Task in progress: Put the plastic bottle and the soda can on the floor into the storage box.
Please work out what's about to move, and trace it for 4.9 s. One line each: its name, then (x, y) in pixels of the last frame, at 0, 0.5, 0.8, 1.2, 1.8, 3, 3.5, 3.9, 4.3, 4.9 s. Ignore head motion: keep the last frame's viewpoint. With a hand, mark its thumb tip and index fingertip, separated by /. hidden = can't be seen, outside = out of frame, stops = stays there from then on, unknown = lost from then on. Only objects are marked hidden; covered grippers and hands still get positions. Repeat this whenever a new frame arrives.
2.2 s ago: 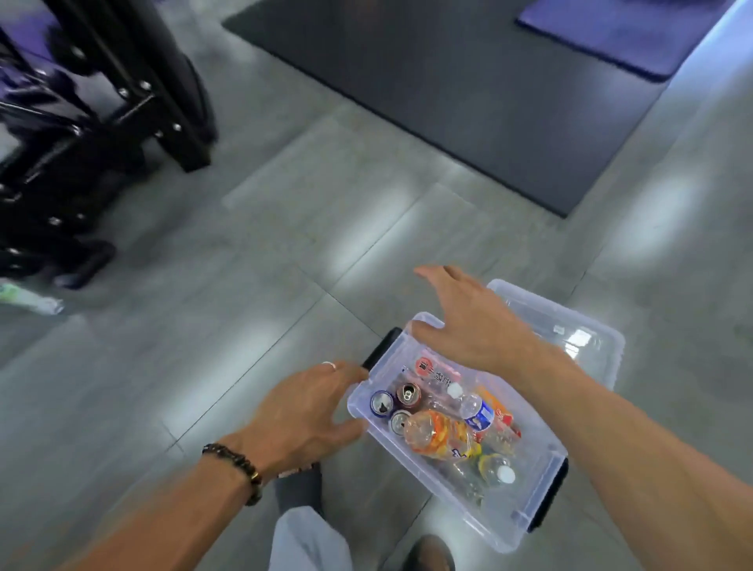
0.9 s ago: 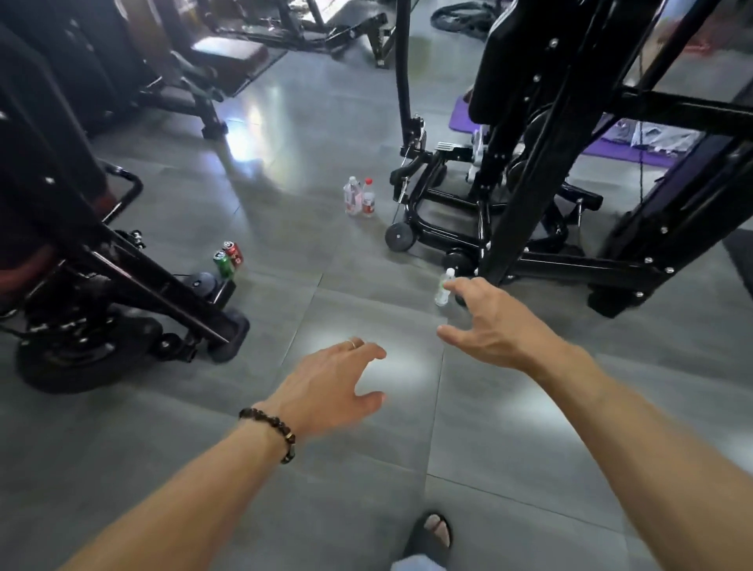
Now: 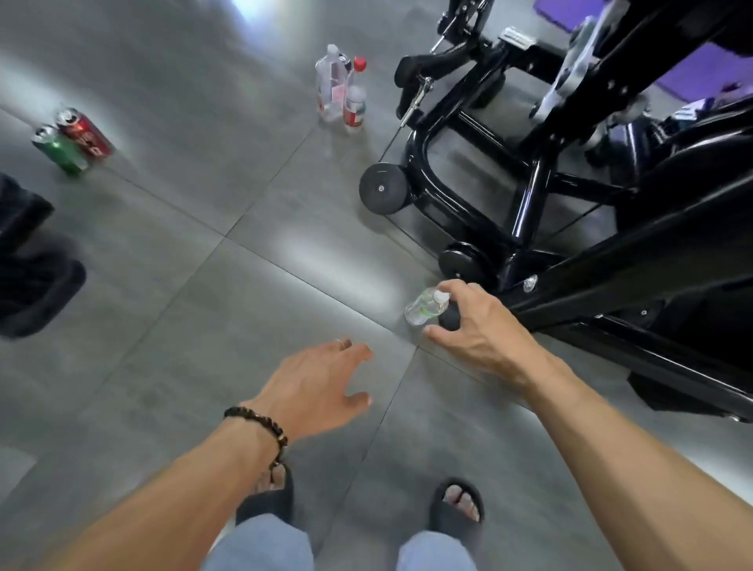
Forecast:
clear bottle with green label: (426, 307) (424, 306) (411, 305) (326, 237) (170, 81) (101, 99) (41, 39) outside hidden hidden
green soda can: (60, 151) (60, 151) (60, 151) (60, 151) (60, 151) (62, 152) (12, 98) outside hidden hidden
left hand: (375, 387)/(374, 342) (406, 357)/(397, 335) (401, 354)/(387, 333) (301, 307)/(286, 287) (126, 115)/(112, 104) (52, 141)/(38, 124) outside outside unknown
right hand: (425, 325)/(436, 287) (424, 314)/(431, 283) (417, 307)/(419, 284) (319, 222)/(320, 189) (140, 35)/(144, 12) (72, 77)/(63, 56) outside outside unknown

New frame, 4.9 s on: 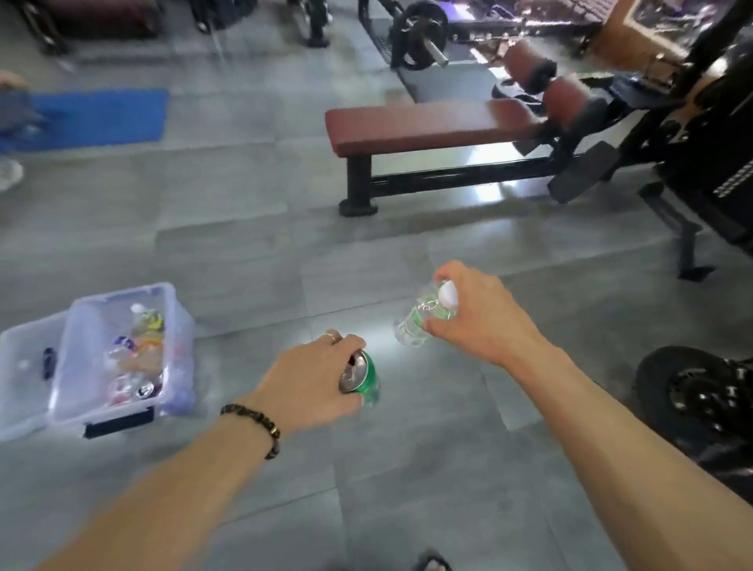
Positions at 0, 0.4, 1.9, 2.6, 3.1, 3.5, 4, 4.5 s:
clear bottle with green label: (425, 314) (203, 263) (82, 353) hidden hidden hidden hidden hidden
green soda can: (360, 377) (172, 330) hidden hidden hidden hidden hidden hidden
left hand: (365, 393)/(367, 350) (173, 338)/(170, 309) (71, 364)/(71, 350) (132, 271)/(166, 247) (407, 326)/(456, 282) outside outside outside
right hand: (421, 319)/(434, 277) (196, 263)/(204, 233) (85, 335)/(100, 315) (174, 221)/(201, 189) (542, 289)/(612, 245) outside unknown

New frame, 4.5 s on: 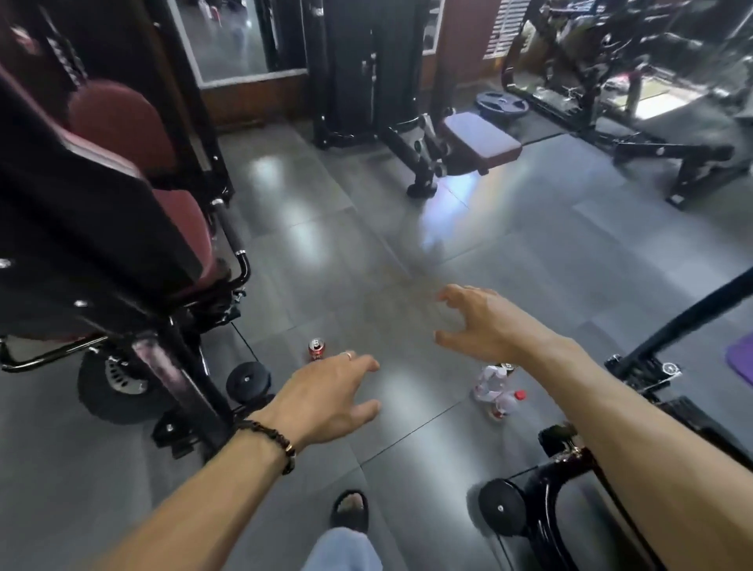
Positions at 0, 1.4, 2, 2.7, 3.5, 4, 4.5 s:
large clear bottle with pink label: (491, 383) (493, 385) (447, 369) (328, 461) hidden hidden hidden
clear bottle with red cap: (506, 404) (510, 392) (482, 340) (367, 385) hidden hidden hidden
left hand: (386, 400)/(382, 361) (494, 373)/(501, 367) (452, 354)/(453, 343) (323, 441)/(305, 428) unknown
right hand: (432, 333)/(436, 297) (509, 388)/(513, 381) (483, 336)/(484, 325) (365, 391)/(361, 357) unknown

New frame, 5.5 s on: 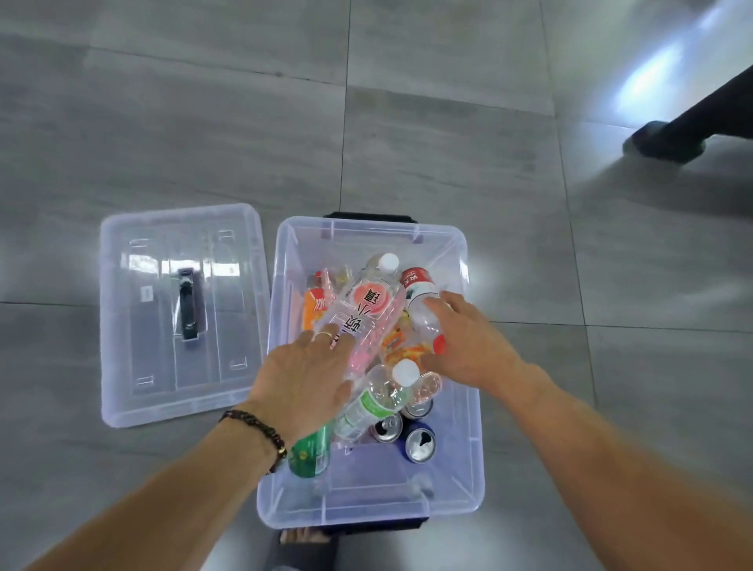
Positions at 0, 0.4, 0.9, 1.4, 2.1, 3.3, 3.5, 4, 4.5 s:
large clear bottle with pink label: (359, 320) (343, 307) stops
left hand: (358, 368)/(352, 327) (461, 353)/(454, 294) unknown
right hand: (415, 358)/(421, 301) (529, 309)/(543, 240) unknown

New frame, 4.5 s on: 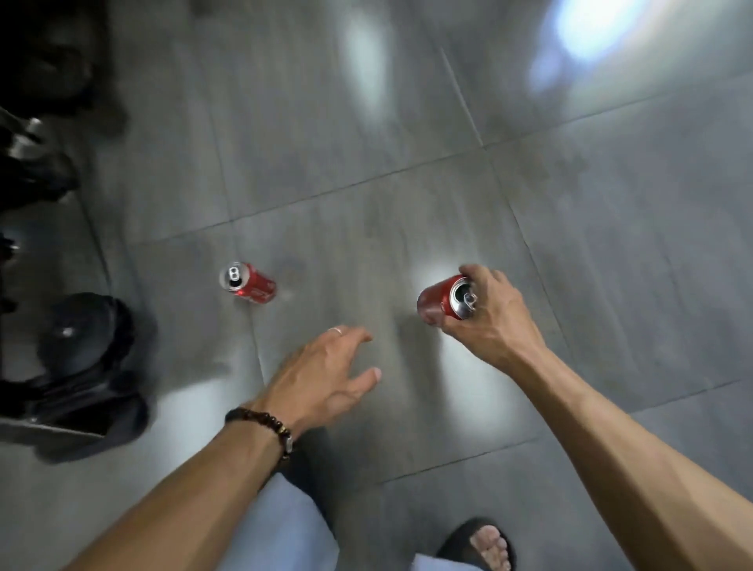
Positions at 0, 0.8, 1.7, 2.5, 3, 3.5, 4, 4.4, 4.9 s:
red soda can: (248, 283) (257, 289) hidden hidden hidden hidden hidden outside outside
red soda can: (447, 300) (262, 229) hidden hidden hidden hidden hidden outside outside
left hand: (384, 366)/(376, 331) (244, 298)/(242, 260) unknown
right hand: (431, 304)/(456, 273) (242, 236)/(258, 203) unknown

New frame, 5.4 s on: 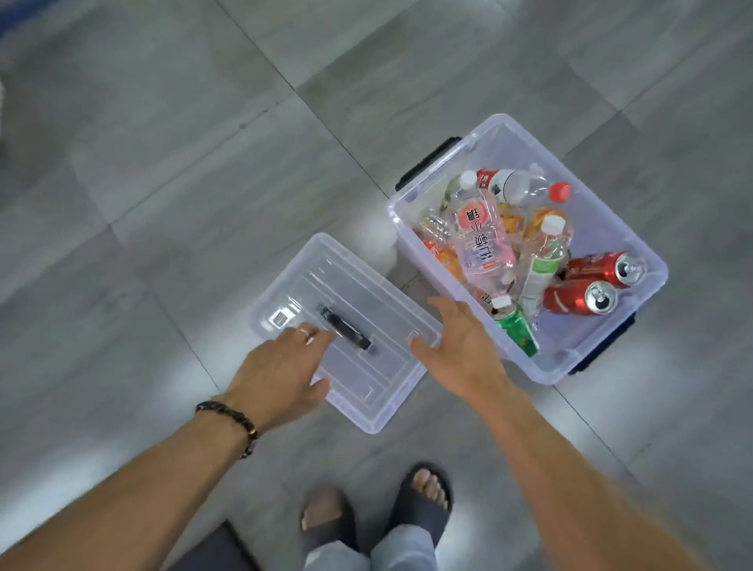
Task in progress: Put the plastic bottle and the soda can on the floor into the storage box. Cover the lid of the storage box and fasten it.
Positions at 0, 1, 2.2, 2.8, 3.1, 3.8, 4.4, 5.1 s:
clear box lid with black handle: (346, 331) (339, 335) (395, 308) (533, 226) (529, 222) (505, 212) (529, 208) (525, 210)
left hand: (334, 372)/(338, 325) (328, 330)/(333, 321) (393, 292)/(406, 272) (532, 209)/(533, 198) (511, 203)/(528, 182) (460, 153)/(467, 119) (486, 130)/(484, 121) (482, 144)/(465, 144)
right hand: (413, 338)/(430, 299) (364, 348)/(359, 339) (414, 331)/(435, 320) (549, 226)/(559, 223) (535, 232)/(544, 227) (497, 198)/(546, 166) (494, 188)/(563, 157) (482, 198)/(546, 158)

